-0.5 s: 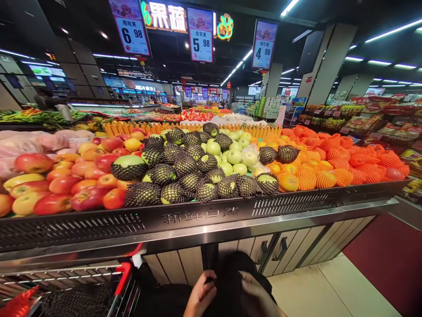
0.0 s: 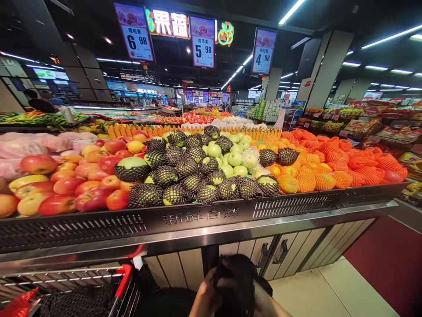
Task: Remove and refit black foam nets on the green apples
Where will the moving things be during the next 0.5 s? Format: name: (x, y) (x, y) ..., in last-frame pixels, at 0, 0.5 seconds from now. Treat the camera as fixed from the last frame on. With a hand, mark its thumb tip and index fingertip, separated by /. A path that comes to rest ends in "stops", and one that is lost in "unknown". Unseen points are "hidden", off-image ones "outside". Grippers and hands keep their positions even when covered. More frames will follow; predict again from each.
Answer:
green apple in black foam net: (232, 284) (258, 156)
left hand: (222, 270)/(224, 266) (195, 281)/(201, 273)

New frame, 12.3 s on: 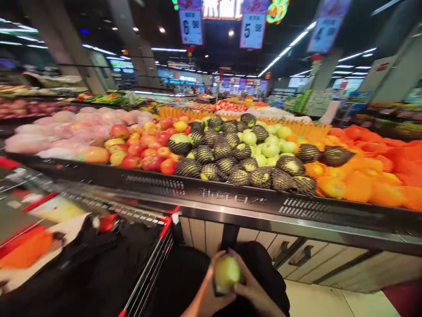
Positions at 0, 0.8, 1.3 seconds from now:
plastic-wrapped green apple: (226, 273) (256, 275) (260, 284)
black foam net: hidden (97, 260) (107, 242)
left hand: (237, 291)/(230, 252) (116, 265)/(107, 269) (108, 249)/(115, 245)
right hand: (239, 282)/(232, 253) (269, 275)/(253, 274) (268, 280)/(256, 281)

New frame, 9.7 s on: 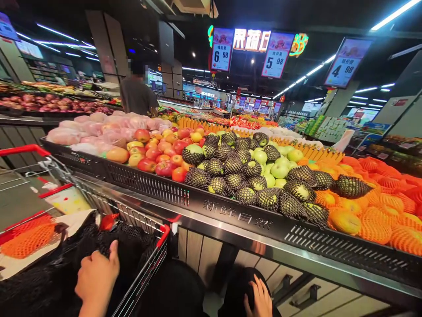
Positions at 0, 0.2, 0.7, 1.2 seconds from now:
left hand: (115, 242)/(98, 261) (111, 244)/(93, 256) (119, 246)/(101, 248) unknown

